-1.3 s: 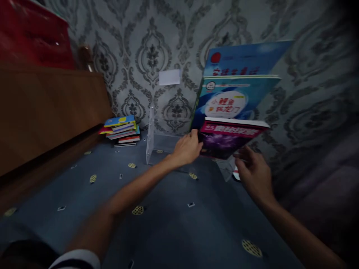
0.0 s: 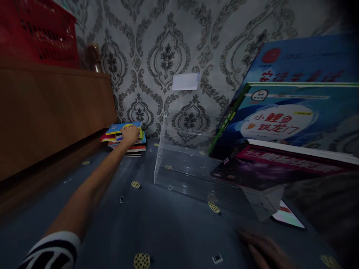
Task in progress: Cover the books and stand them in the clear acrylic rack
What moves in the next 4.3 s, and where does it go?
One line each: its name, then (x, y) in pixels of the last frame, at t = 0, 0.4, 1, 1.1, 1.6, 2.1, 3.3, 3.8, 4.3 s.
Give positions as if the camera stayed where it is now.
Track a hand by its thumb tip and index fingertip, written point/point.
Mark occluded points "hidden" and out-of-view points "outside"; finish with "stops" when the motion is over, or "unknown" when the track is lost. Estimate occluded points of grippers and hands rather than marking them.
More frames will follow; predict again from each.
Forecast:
blue book with yellow heart: (123, 129) (123, 142) (117, 184) (116, 192) (125, 230) (178, 262) outside stops
left hand: (138, 130)/(135, 130) (119, 156)/(124, 147) unknown

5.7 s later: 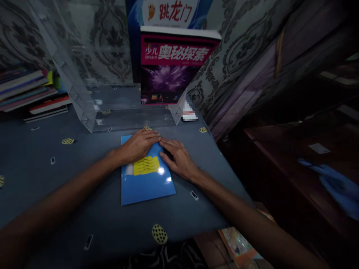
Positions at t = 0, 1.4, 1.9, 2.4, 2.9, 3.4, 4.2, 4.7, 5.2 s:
blue book with yellow heart: (146, 168) (142, 157) (143, 156) (143, 155) (143, 155) (143, 155) (142, 154) (141, 156) (141, 157)
left hand: (151, 142)/(162, 140) (149, 137)/(160, 133) (149, 135)/(159, 130) (150, 135)/(159, 130) (149, 135)/(159, 132) (148, 138)/(159, 134) (150, 142)/(161, 139) (151, 145)/(162, 143) (151, 147)/(164, 146)
right hand: (159, 153)/(155, 142) (159, 182)/(156, 161) (161, 177)/(157, 160) (153, 146)/(153, 140) (155, 143)/(152, 134) (155, 146)/(152, 137) (157, 150)/(153, 142) (160, 153)/(155, 147) (162, 156)/(155, 151)

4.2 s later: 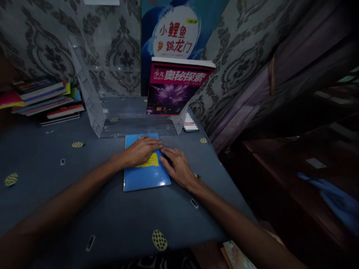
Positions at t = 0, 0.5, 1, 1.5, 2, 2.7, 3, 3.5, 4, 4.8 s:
left hand: (153, 149)/(164, 148) (154, 152)/(165, 151) (154, 155)/(166, 154) (156, 156)/(167, 156) (158, 158)/(169, 160) (160, 162)/(170, 164) (160, 164)/(170, 166) (161, 165)/(172, 169) (163, 170)/(174, 174) (162, 177)/(174, 179)
right hand: (160, 157)/(156, 150) (163, 161)/(158, 155) (164, 163)/(158, 158) (165, 164)/(159, 163) (166, 167)/(160, 165) (168, 171)/(161, 169) (169, 173)/(163, 173) (170, 175)/(164, 176) (170, 178)/(166, 181) (173, 184)/(168, 188)

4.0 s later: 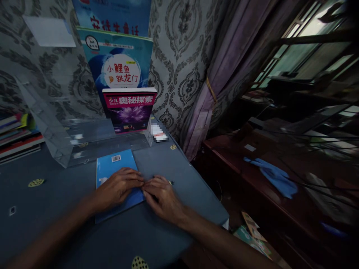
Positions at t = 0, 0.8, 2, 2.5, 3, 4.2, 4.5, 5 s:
blue book with yellow heart: (118, 184) (118, 180) (115, 184) (115, 183) (114, 184) (111, 185) stops
left hand: (136, 186)/(147, 186) (136, 193)/(148, 192) (135, 218)/(146, 204) (132, 226)/(142, 206) (132, 229)/(140, 208) (99, 247)/(114, 224) (89, 248)/(103, 228) (89, 238)/(102, 228)
right hand: (144, 192)/(140, 196) (145, 197)/(142, 203) (145, 206)/(135, 200) (144, 210)/(133, 203) (143, 215)/(133, 208) (117, 229)/(106, 219) (106, 231)/(95, 222) (97, 221)/(87, 215)

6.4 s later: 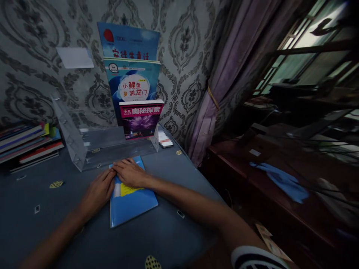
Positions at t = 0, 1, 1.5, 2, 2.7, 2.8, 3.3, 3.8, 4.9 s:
blue book with yellow heart: (131, 189) (146, 231) (151, 243) (145, 213) (137, 197) (137, 196) (137, 198) (139, 199) (138, 201)
left hand: (114, 179)/(119, 173) (124, 260)/(133, 228) unknown
right hand: (116, 174)/(111, 169) (137, 220)/(132, 198) outside/(147, 233) (168, 213)/(156, 196) (149, 188)/(148, 183) (149, 188)/(148, 183) (138, 183)/(137, 171) (119, 185)/(118, 172) (125, 184)/(124, 171)

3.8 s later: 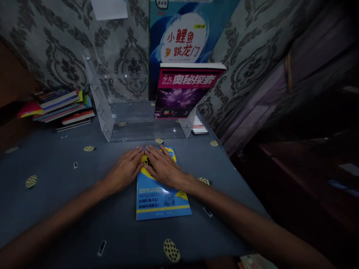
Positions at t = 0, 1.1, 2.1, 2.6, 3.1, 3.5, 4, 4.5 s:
blue book with yellow heart: (161, 182) (160, 184) (159, 182) (160, 180) (160, 180) (153, 171) (152, 169) (151, 169)
left hand: (143, 163)/(146, 152) (147, 161)/(152, 152) (171, 158)/(174, 150) (173, 163)/(178, 156) (184, 223)/(190, 190) (175, 205)/(178, 184) (172, 199)/(178, 184) (167, 166)/(171, 155)
right hand: (143, 165)/(142, 151) (149, 164)/(148, 151) (178, 144)/(169, 140) (177, 146)/(168, 143) (175, 148)/(167, 145) (164, 142)/(158, 140) (164, 148)/(157, 145) (169, 143)/(160, 142)

